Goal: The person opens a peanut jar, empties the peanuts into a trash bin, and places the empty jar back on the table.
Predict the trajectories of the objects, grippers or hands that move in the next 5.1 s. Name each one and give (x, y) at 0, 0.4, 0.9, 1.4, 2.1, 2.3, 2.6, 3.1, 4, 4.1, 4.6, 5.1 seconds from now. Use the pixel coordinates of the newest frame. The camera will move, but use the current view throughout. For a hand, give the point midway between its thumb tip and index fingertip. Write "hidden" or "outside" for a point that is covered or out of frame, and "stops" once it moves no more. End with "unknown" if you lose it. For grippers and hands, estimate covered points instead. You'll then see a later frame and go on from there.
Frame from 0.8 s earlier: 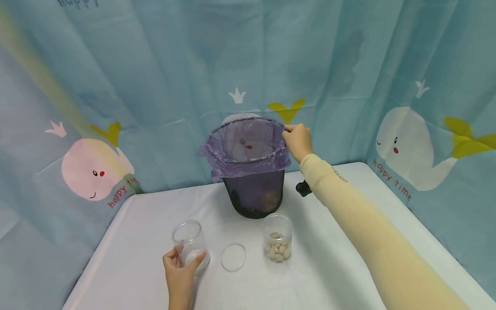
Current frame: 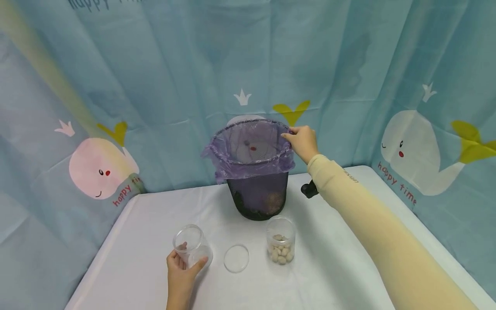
clear jar of peanuts: (281, 242) (281, 242) (281, 242) (281, 242) (281, 242) (281, 242) (281, 242) (281, 242) (280, 241) (280, 241) (281, 239) (274, 232)
left hand: (186, 254) (179, 259) (180, 277) (195, 285) (235, 276) (240, 268) (251, 254) (267, 248) (277, 246) (277, 247) (277, 244) (267, 237)
right hand: (280, 130) (280, 129) (287, 134) (302, 161) (298, 207) (293, 214) (287, 220) (279, 226) (277, 229) (277, 229) (282, 224) (283, 222)

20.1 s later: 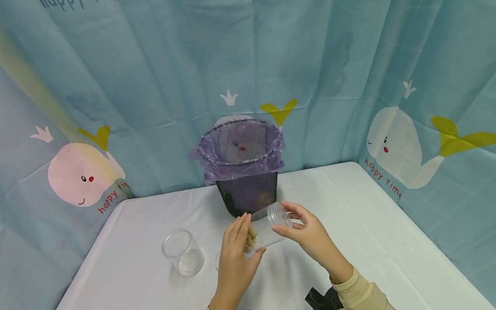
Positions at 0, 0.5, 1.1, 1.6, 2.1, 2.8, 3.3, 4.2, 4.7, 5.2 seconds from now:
clear jar of peanuts: (262, 229) (262, 229) (256, 228) (241, 221) stops
clear round jar lid: (280, 217) (282, 217) (288, 216) (289, 218) (284, 226) (276, 238) (271, 247) (268, 252) stops
left hand: (252, 236) (253, 236) (247, 234) (230, 228) stops
right hand: (273, 215) (274, 216) (280, 215) (280, 217) (273, 226) (262, 240) (260, 247) (258, 254) stops

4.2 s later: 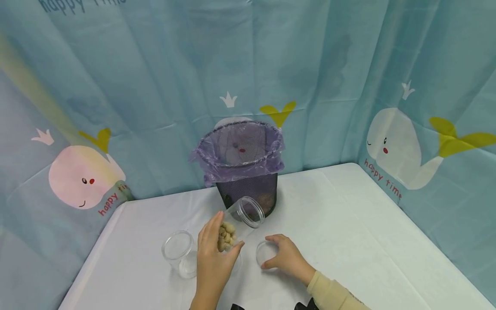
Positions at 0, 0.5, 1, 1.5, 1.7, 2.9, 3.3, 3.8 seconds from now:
clear jar of peanuts: (238, 224) (239, 223) (238, 224) (236, 216) (234, 214) (209, 154) (210, 142) (212, 127)
left hand: (227, 231) (228, 231) (227, 231) (225, 224) (222, 220) (197, 159) (198, 143) (201, 131)
right hand: (259, 256) (258, 257) (258, 258) (259, 258) (261, 247) (287, 140) (278, 125) (274, 114)

